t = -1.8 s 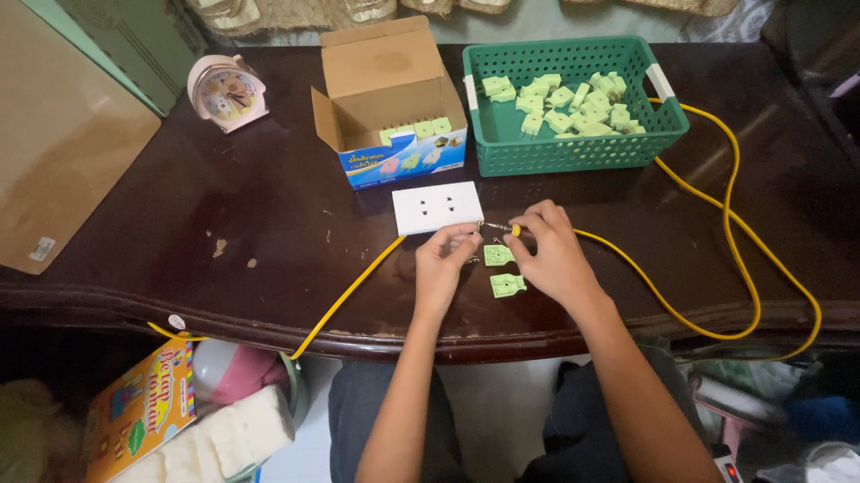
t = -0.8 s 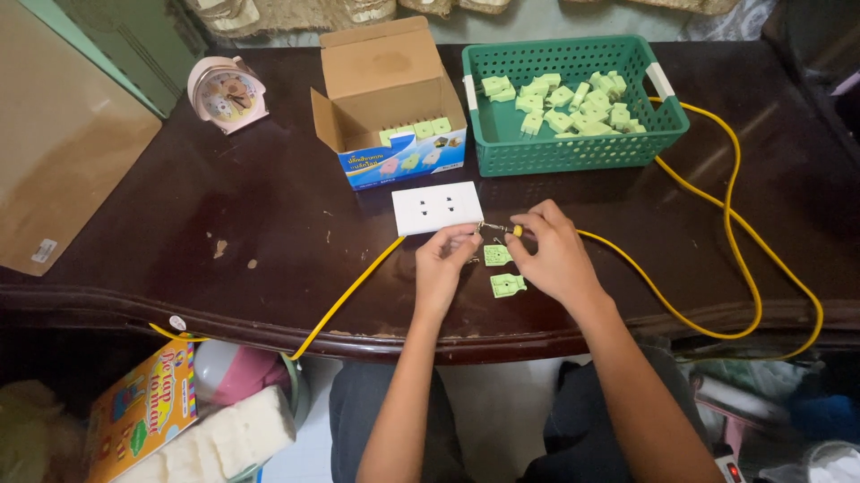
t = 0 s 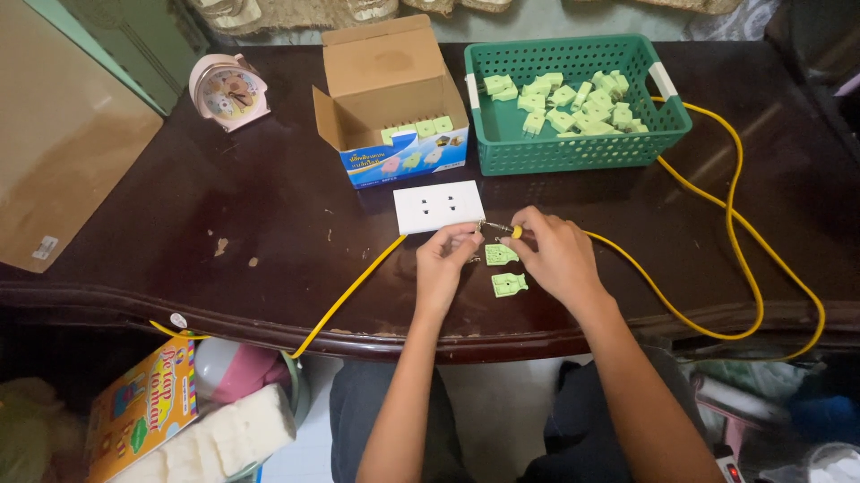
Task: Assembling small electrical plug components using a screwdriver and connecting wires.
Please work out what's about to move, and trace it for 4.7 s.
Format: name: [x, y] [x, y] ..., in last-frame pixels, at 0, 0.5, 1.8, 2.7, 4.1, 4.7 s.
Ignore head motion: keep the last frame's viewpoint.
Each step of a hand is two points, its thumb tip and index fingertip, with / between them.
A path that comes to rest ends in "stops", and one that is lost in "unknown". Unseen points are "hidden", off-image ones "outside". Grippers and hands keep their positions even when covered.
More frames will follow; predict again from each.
red and yellow screwdriver: [519, 232] [522, 227] [567, 201] [580, 205] stops
brass plug prong: [480, 227] [479, 227] [476, 227] [482, 232] [477, 236] [470, 254]
brass plug prong: [474, 259] [474, 259] [474, 259] [474, 259] [472, 260] [475, 242]
left hand: [479, 239]/[474, 227] [476, 239]/[475, 227] [474, 234]/[470, 226] [480, 241]/[470, 214] [468, 265]/[460, 265] [469, 245]/[470, 244]
right hand: [511, 246]/[517, 230] [513, 241]/[519, 228] [554, 219]/[561, 218] [518, 240]/[514, 234] [530, 234]/[528, 233] [520, 248]/[521, 249]

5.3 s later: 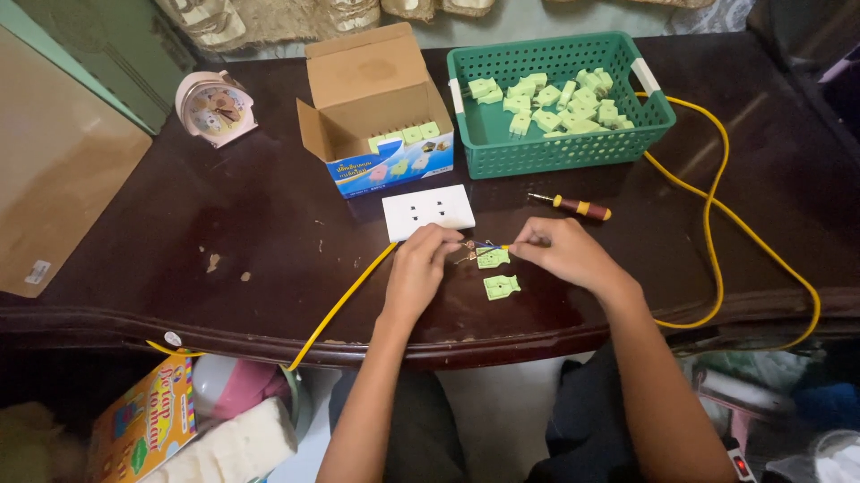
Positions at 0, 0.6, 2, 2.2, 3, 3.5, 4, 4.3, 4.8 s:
light green plug casing half: [492, 258] [492, 258] [492, 258] [492, 258] [492, 258] [492, 258] [495, 259] [500, 235] [511, 221]
light green plug casing half: [501, 286] [501, 286] [501, 286] [501, 286] [502, 271] [496, 254] [495, 255] [501, 230] [513, 216]
brass plug prong: [466, 258] [480, 257] [480, 259] hidden hidden hidden hidden [480, 228] [494, 210]
brass plug prong: [468, 244] [481, 251] [477, 252] [477, 251] hidden hidden hidden [482, 223] [498, 205]
left hand: [458, 242]/[463, 243] [466, 253]/[473, 255] [470, 265]/[468, 274] [507, 300]/[492, 282] [498, 287]/[498, 264] [492, 270]/[491, 256] [488, 262]/[491, 254] [482, 255]/[470, 226] [493, 256]/[488, 246]
right hand: [513, 248]/[516, 251] [532, 256]/[534, 259] [529, 256]/[531, 258] [528, 257]/[531, 258] [528, 256]/[531, 259] [527, 258]/[532, 261] [502, 265]/[498, 251] [509, 244]/[507, 237] [520, 232]/[522, 221]

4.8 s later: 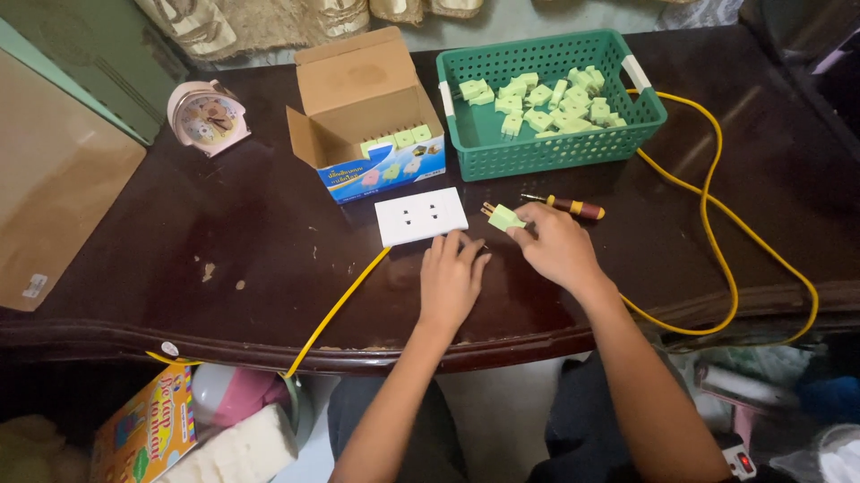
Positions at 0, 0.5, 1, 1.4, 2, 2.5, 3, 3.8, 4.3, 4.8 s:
light green plug casing half: [503, 223] [502, 225] [502, 225] [502, 227] [487, 226] [481, 229] [487, 215] [466, 216] hidden hidden
light green plug casing half: [505, 217] [505, 220] [504, 220] [504, 221] [487, 228] [481, 232] [486, 217] [469, 216] stops
left hand: [487, 258]/[481, 248] [484, 252]/[477, 257] [471, 245]/[470, 254] [474, 245]/[474, 251] [478, 235]/[477, 237] [487, 231]/[476, 217] [500, 252]/[490, 222] [473, 228]/[467, 215] stops
right hand: [513, 234]/[514, 222] [514, 235]/[513, 225] [513, 235]/[513, 224] [511, 237]/[513, 226] [496, 237]/[489, 234] [491, 242]/[483, 241] [495, 227]/[487, 224] [508, 233]/[493, 217] [511, 252]/[513, 247] [512, 244]/[517, 225]

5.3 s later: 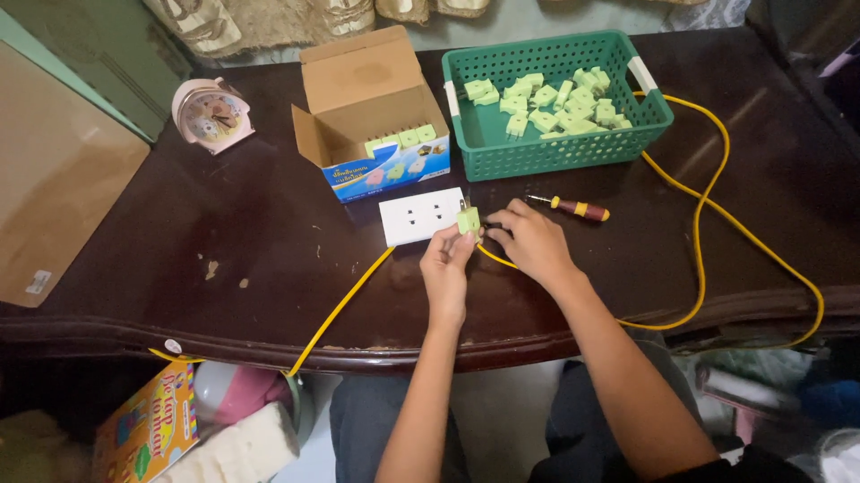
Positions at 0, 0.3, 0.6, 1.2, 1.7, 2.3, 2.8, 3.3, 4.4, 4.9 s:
red and yellow screwdriver: [567, 205] [567, 205] [567, 205] [567, 205] [560, 202] [508, 232] [507, 238] stops
right hand: [492, 234]/[488, 226] [487, 235]/[489, 231] [490, 228]/[491, 223] [478, 224]/[474, 220] [555, 217]/[568, 200] [499, 245]/[502, 226] [495, 251]/[495, 240] [500, 257]/[509, 239] [505, 234]/[516, 263] [503, 246]/[506, 253]

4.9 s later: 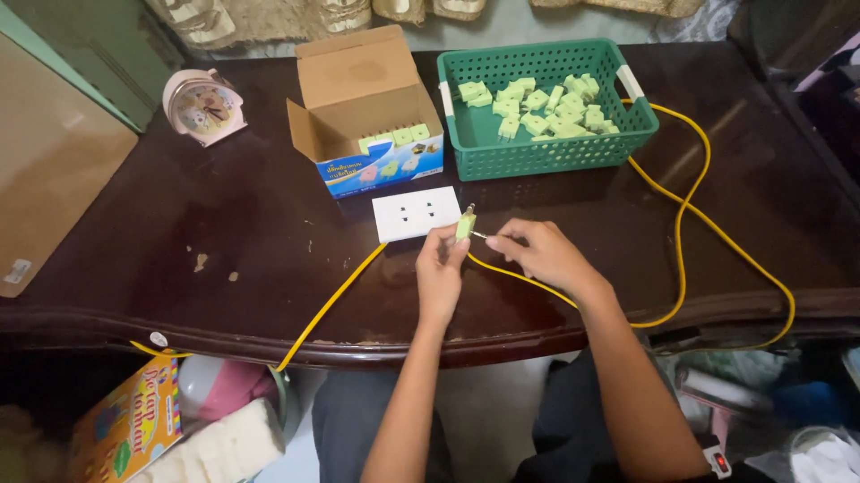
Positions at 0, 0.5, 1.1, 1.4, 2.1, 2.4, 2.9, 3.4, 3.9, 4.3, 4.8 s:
right hand: [494, 244]/[497, 251] [483, 265]/[500, 244] [480, 262]/[503, 240] [490, 237]/[496, 246] [496, 236]/[499, 264] [486, 256]/[496, 250] [490, 233]/[492, 263] [488, 231]/[492, 260] [487, 241]/[493, 258] [487, 253]/[494, 250] [489, 239]/[495, 261]

